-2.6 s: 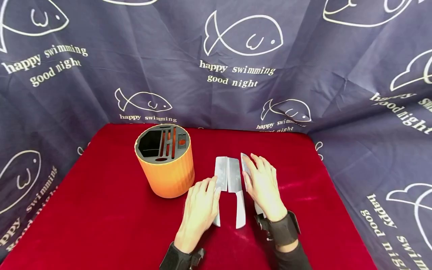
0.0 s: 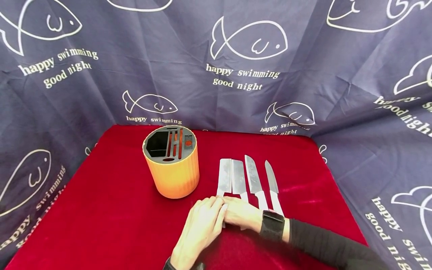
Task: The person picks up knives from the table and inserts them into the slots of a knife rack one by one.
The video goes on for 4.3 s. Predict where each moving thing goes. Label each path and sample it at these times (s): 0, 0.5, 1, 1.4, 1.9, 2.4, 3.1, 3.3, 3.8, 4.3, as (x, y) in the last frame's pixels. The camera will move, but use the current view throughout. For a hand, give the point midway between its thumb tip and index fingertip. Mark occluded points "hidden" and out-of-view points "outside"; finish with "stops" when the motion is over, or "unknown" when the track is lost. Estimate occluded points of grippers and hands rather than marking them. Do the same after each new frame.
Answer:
white-handled cleaver: (224, 189) (223, 189) (223, 186) (224, 181) (224, 174) (225, 168) (233, 161) (236, 159) (242, 154) (241, 156)
left hand: (221, 209) (219, 207) (219, 207) (220, 205) (219, 202) (217, 198) (219, 190) (220, 187) (223, 183) (225, 179)

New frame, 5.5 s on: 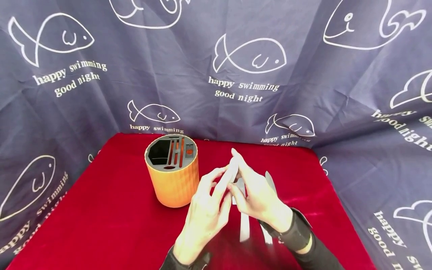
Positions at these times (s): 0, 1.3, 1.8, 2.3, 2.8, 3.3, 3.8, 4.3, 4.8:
white-handled cleaver: (233, 174) (229, 183) (225, 185) (211, 176) (199, 169) (192, 159) (181, 153) (177, 146) (175, 143)
left hand: (229, 181) (228, 187) (224, 183) (211, 176) (198, 172) (189, 162) (178, 156) (173, 146) (171, 141)
right hand: (228, 169) (225, 178) (227, 179) (230, 179) (227, 181) (220, 184) (208, 179) (195, 167) (185, 161)

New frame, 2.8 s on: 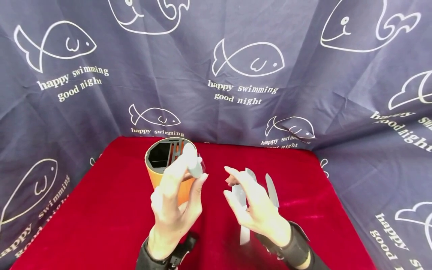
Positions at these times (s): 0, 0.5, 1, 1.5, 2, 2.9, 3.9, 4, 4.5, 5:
white-handled cleaver: (196, 170) (189, 160) (178, 154) (174, 147) (173, 144) (174, 143) (180, 139) (180, 139) (183, 139) (184, 141)
left hand: (195, 172) (186, 163) (175, 157) (170, 147) (169, 142) (171, 137) (177, 130) (178, 130) (183, 129) (184, 130)
right hand: (225, 182) (218, 185) (207, 180) (194, 169) (184, 163) stops

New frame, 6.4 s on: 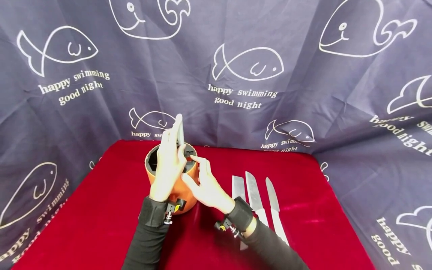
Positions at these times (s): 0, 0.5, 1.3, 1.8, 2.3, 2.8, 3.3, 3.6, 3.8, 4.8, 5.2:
left hand: (178, 131) (175, 126) (180, 131) (182, 132) (182, 133) (180, 129) (193, 142) (205, 165) (210, 177) (220, 220) (222, 229)
right hand: (184, 169) (184, 169) (184, 169) (183, 170) (184, 169) (190, 163) (205, 163) (215, 176) (217, 184) (220, 218) (230, 225)

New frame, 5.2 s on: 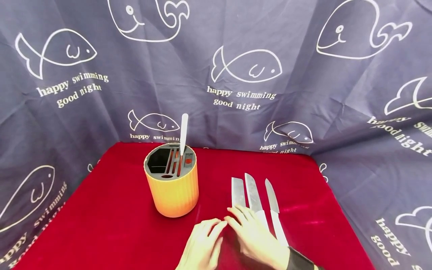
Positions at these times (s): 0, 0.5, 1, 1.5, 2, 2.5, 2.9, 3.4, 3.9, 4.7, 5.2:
white-handled cleaver: (239, 201) (239, 201) (239, 201) (239, 201) (236, 209) (232, 204) (231, 201) (232, 190) (236, 186) (241, 184) (245, 183)
left hand: (222, 231) (227, 237) (233, 242) (234, 246) (234, 248) (232, 246) (231, 243) (228, 238) (224, 224) (225, 211) (230, 206)
right hand: (229, 227) (235, 231) (237, 238) (240, 241) (239, 239) (235, 233) (236, 228) (234, 214) (241, 195) (243, 193) (243, 191)

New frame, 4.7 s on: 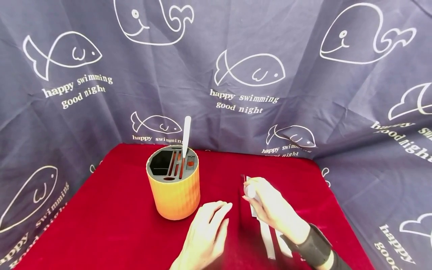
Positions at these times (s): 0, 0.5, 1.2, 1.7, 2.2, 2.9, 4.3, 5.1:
white-handled cleaver: (247, 187) (250, 187) (249, 190) (247, 194) (247, 195) (245, 194) (241, 201) (229, 197)
left hand: (227, 214) (232, 210) (237, 206) (241, 205) (243, 205) (245, 207) (241, 207) (228, 201)
right hand: (246, 197) (246, 194) (242, 198) (240, 197) (239, 196) (236, 199) (233, 203) (231, 187)

